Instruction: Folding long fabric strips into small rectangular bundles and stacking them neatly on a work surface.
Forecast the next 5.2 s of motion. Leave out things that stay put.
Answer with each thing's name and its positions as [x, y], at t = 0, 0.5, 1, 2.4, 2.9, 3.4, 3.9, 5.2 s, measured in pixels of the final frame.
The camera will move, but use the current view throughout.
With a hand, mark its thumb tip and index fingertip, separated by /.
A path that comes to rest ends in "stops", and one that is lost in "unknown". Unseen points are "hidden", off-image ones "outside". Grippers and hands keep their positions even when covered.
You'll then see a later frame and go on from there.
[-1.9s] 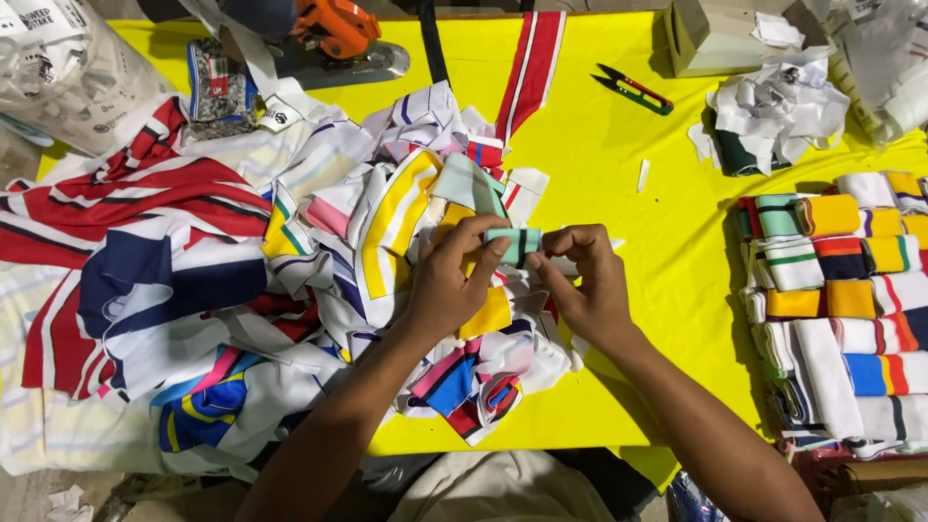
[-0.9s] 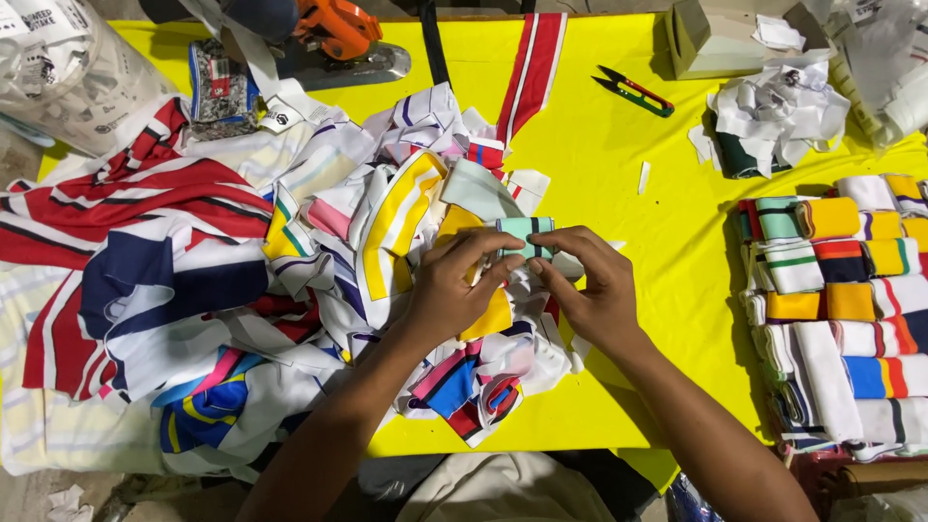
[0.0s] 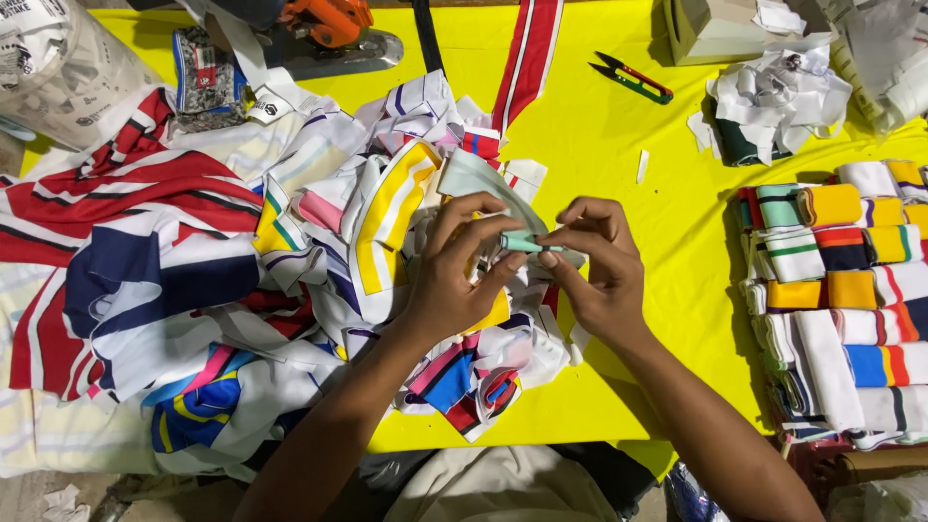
left hand: [521, 255]/[522, 231] [508, 245]/[515, 211] [513, 250]/[518, 206] [518, 257]/[522, 239] [527, 264]/[525, 230] [525, 263]/[528, 231] [521, 258]/[525, 238] [520, 256]/[523, 239]
right hand: [548, 250]/[539, 237] [546, 250]/[530, 214] [537, 256]/[531, 210] [541, 251]/[536, 233] [548, 254]/[541, 232] [546, 253]/[549, 219] [540, 261]/[542, 238] [551, 251]/[545, 228]

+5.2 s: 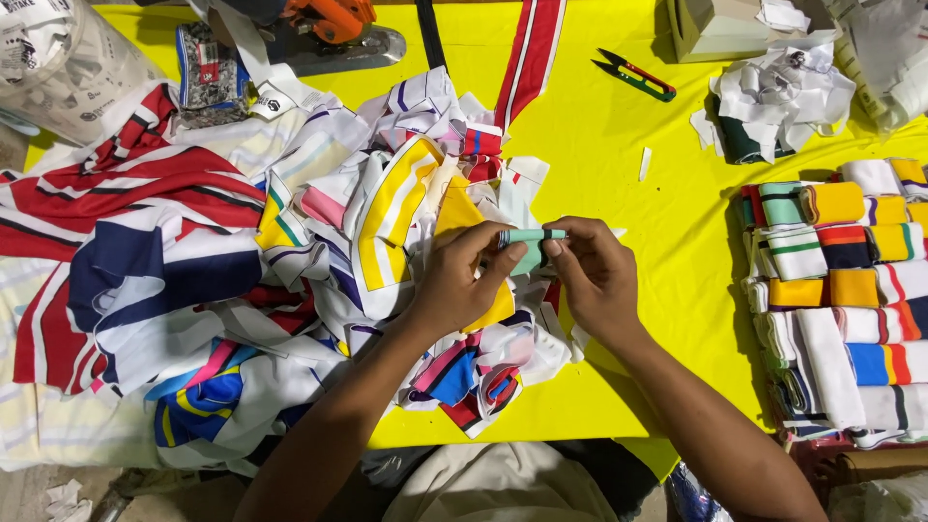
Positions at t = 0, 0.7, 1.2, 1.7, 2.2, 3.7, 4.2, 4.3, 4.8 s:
left hand: [522, 253]/[525, 236] [527, 257]/[518, 186] [531, 262]/[524, 187] [513, 250]/[517, 224] [507, 247]/[515, 236] [528, 257]/[536, 229] [517, 250]/[524, 229] [517, 248]/[523, 228] [518, 250]/[515, 213]

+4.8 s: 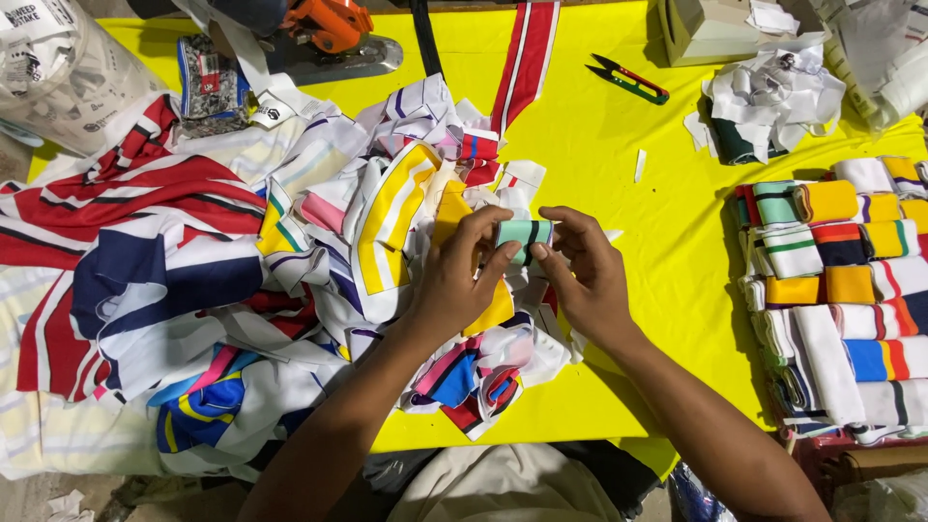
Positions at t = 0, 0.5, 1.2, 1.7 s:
left hand: [516, 251]/[513, 215] [524, 262]/[531, 235] [522, 253]/[524, 234] [518, 253]/[515, 226]

